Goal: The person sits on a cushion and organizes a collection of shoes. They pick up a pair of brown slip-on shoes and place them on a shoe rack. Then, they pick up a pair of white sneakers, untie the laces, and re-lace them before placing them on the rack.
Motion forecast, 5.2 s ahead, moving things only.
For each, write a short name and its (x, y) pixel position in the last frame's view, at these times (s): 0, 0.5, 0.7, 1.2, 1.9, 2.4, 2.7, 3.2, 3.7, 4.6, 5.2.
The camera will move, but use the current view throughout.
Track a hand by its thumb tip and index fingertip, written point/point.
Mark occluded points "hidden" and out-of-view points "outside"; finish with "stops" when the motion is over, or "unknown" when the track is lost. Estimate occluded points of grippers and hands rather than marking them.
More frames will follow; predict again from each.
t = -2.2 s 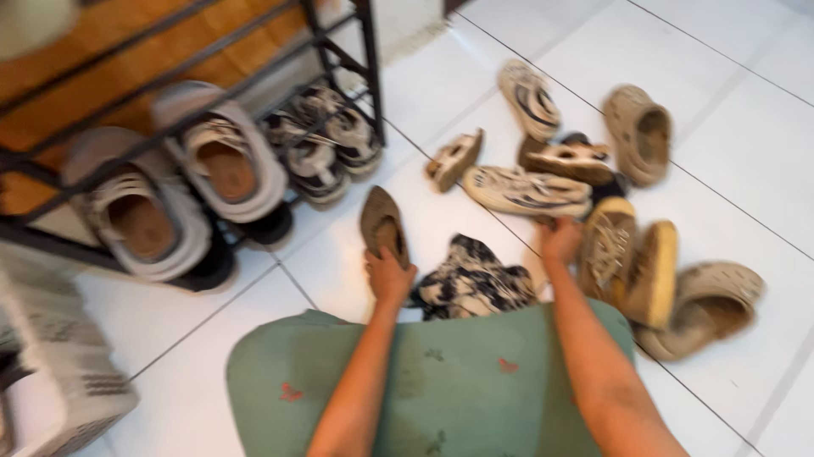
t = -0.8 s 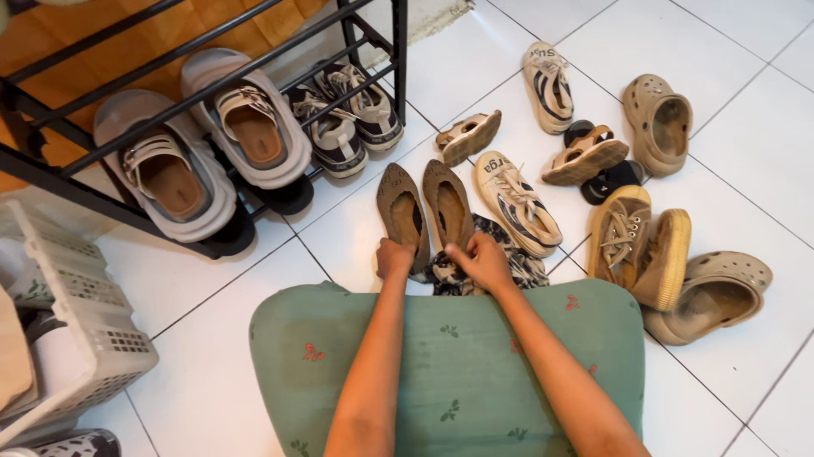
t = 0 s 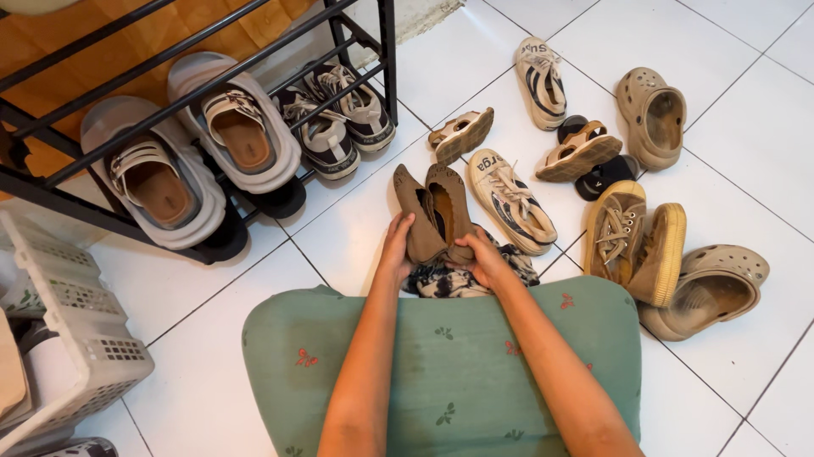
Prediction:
brown pointed flat shoe: (415, 213) (407, 201) (430, 206) (411, 200) (415, 200) (394, 193) (425, 203) (423, 210) (396, 215) (383, 215) (383, 215)
brown pointed flat shoe: (449, 213) (510, 200) (440, 204) (525, 199) (492, 208) (512, 196) (439, 204) (478, 216) (456, 209) (418, 203) (441, 226)
black and white patterned cloth: (468, 272) (468, 272) (468, 272) (468, 272) (468, 272) (468, 272) (468, 272) (468, 272) (468, 272) (466, 278) (471, 252)
left hand: (406, 214)/(404, 211) (408, 213)/(391, 199) (433, 221)/(422, 202) (411, 212)/(393, 198) (417, 207)/(402, 193) (397, 205)/(378, 191) (436, 221)/(419, 201) (430, 215)/(414, 204) (371, 225)/(360, 233) (404, 221)/(396, 223) (443, 274)/(428, 270)
right hand: (462, 239)/(466, 223) (490, 217)/(502, 209) (444, 242)/(451, 214) (506, 220)/(534, 204) (475, 229)/(487, 218) (489, 220)/(516, 204) (452, 251)/(454, 222) (472, 241)/(480, 220) (479, 232)/(470, 222) (523, 242)/(526, 239) (441, 253)/(443, 240)

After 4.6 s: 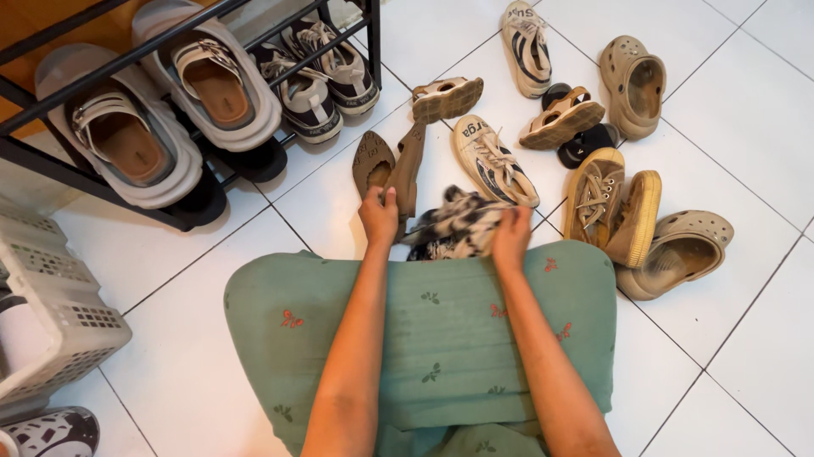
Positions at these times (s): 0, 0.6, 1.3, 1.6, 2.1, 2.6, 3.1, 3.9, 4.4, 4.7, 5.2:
brown pointed flat shoe: (373, 171) (373, 171) (373, 171) (373, 171) (381, 206) (382, 223) (387, 202) (363, 163) (278, 47) (267, 47) (272, 51)
brown pointed flat shoe: (407, 171) (430, 195) (419, 218) (431, 189) (430, 205) hidden hidden (418, 158) (340, 31) (319, 24) (318, 20)
black and white patterned cloth: (460, 226) (469, 197) (452, 158) (471, 205) (457, 214) (419, 168) (437, 207) (489, 230) (481, 233) stops
left hand: (393, 189)/(385, 192) (432, 242)/(417, 239) (431, 245)/(421, 244) (428, 242)/(421, 243) (423, 237)/(403, 227) (414, 229)/(405, 232) (413, 243)/(413, 242) (398, 179)/(384, 172) (323, 47)/(313, 38) (355, 44)/(309, 26) (366, 74)/(353, 52)
right hand: (510, 209)/(513, 207) (430, 221)/(433, 208) (412, 177)/(416, 160) (425, 207)/(429, 194) (462, 173)/(469, 174) (381, 183)/(385, 153) (420, 205)/(427, 190) (485, 220)/(509, 199) (478, 224)/(499, 206) stops

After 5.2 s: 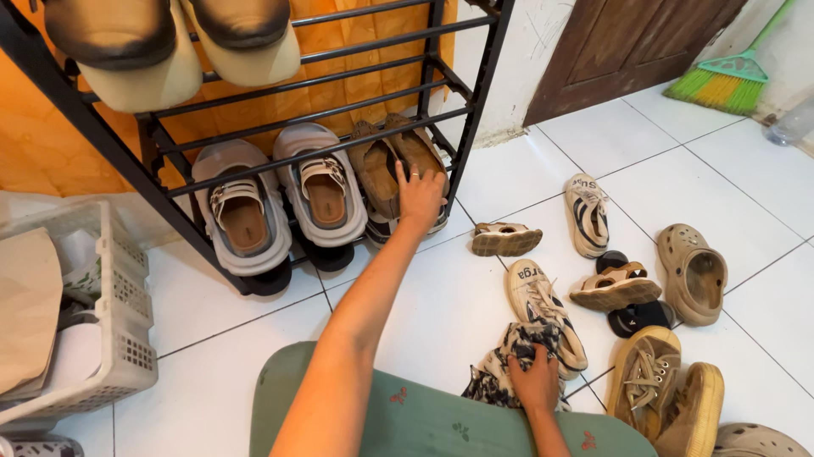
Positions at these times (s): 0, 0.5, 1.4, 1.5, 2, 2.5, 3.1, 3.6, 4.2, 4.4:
brown pointed flat shoe: (374, 169) (382, 169) (376, 162) (381, 163) (379, 162) (375, 152) (373, 152) (390, 162) stops
brown pointed flat shoe: (417, 155) (419, 145) (425, 146) (425, 146) (426, 144) (421, 143) (417, 146) (433, 150) stops
black and white patterned cloth: (514, 364) (517, 361) (516, 358) (510, 374) (516, 367) (516, 367) (516, 367) (516, 367) (530, 358) (514, 355)
left hand: (443, 201)/(437, 183) (451, 184)/(447, 170) (404, 209)/(396, 181) (402, 205)/(399, 185) (400, 219)/(405, 179) (398, 205)/(403, 177) (410, 200)/(395, 165) outside (511, 347)/(504, 337) (523, 375)/(507, 337)
right hand: (511, 358)/(535, 345) (511, 353)/(535, 341) (505, 345)/(536, 327) (493, 327)/(523, 304) (435, 186)/(444, 162) (440, 181)/(446, 169) (444, 186)/(460, 155) (403, 363)/(391, 341) (523, 368)/(532, 351) (531, 355)/(528, 349)

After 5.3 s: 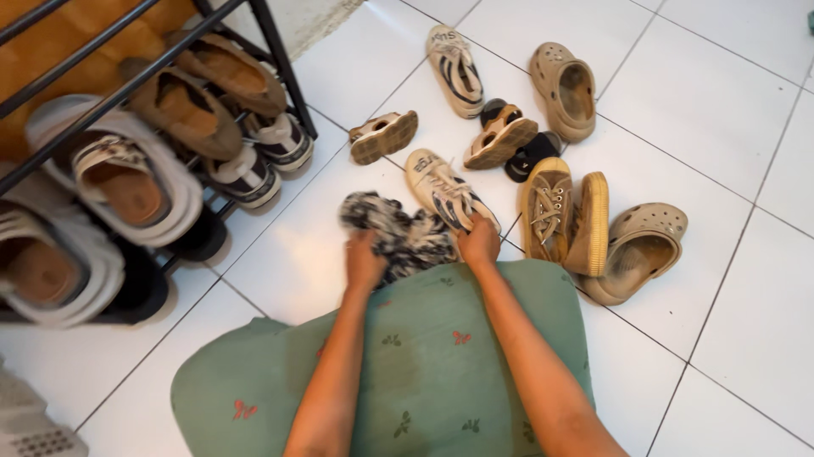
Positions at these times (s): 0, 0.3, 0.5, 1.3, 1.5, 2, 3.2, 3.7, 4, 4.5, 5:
black and white patterned cloth: (397, 237) (409, 271) (349, 274) (293, 288) stops
white sneaker with black stripes: (448, 194) (419, 198) (405, 211) (402, 246) (395, 245) (393, 245) (394, 249) (395, 250) (395, 249) (395, 250) (386, 248)
left hand: (381, 260)/(377, 232) (403, 288)/(405, 275) (334, 272)/(334, 270) (405, 311)/(387, 296) (411, 310)/(389, 297) (400, 278)/(389, 266) (344, 220)/(360, 218) (390, 257)/(388, 246) (392, 253)/(392, 246) (290, 235)/(296, 238) (383, 275)/(372, 228)
right hand: (462, 231)/(471, 218) (416, 243)/(417, 223) (406, 259)/(402, 251) (420, 234)/(419, 238) (412, 228)/(412, 232) (434, 226)/(430, 230) (402, 263)/(401, 245) (402, 255)/(401, 251) (410, 247)/(407, 247) (493, 208)/(471, 213) (398, 275)/(404, 259)

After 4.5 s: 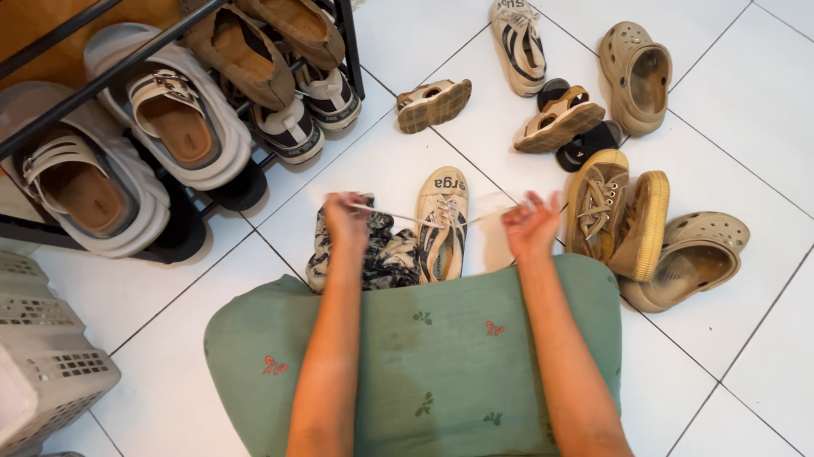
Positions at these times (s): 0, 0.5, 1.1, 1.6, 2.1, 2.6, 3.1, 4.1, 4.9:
left hand: (340, 195)/(346, 200) (433, 247)/(429, 198) (444, 233)/(439, 202) (424, 227)/(415, 213) (432, 231)/(440, 218) (438, 235)/(432, 239) (403, 201)/(407, 222) (370, 210)/(375, 207) (453, 242)/(440, 202)
right hand: (555, 193)/(529, 195) (446, 249)/(454, 234) (449, 231)/(458, 218) (457, 226)/(460, 211) (454, 233)/(449, 221) (447, 252)/(453, 243) (459, 225)/(466, 233) (530, 211)/(515, 210) (475, 214)/(486, 208)

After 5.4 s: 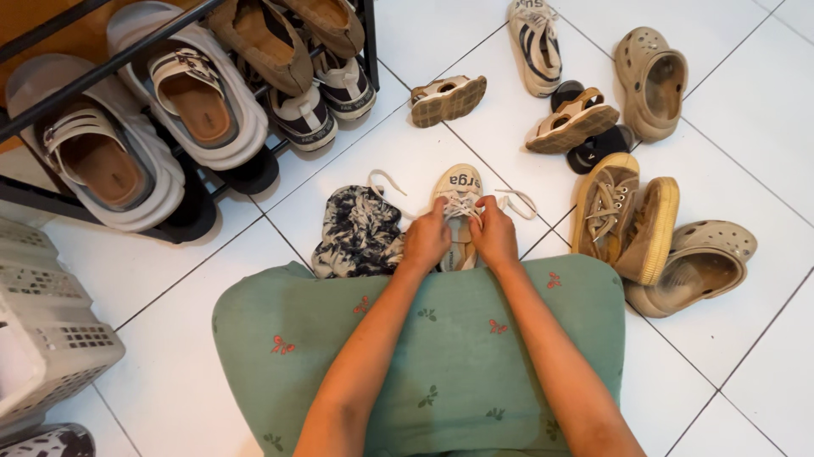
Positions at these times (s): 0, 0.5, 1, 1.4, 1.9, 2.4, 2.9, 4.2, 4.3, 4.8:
white sneaker with black stripes: (458, 216) (451, 221) (443, 224) (440, 222) (449, 221) (443, 218) (449, 218) (444, 214) stops
left hand: (444, 224)/(442, 199) (445, 235)/(456, 212) (453, 228)/(445, 226) (400, 186)/(412, 206) (425, 206)/(425, 208) (403, 188)/(412, 195) (383, 182)/(386, 181) (383, 212)/(367, 180) (389, 204)/(377, 187) (443, 217)/(439, 206)
right hand: (470, 218)/(478, 207) (466, 226)/(464, 217) (460, 235)/(455, 222) (453, 231)/(451, 218) (474, 213)/(480, 219) (522, 203)/(518, 213) (551, 198)/(516, 198) (536, 198)/(531, 193) (524, 201)/(539, 189) (451, 216)/(456, 200)

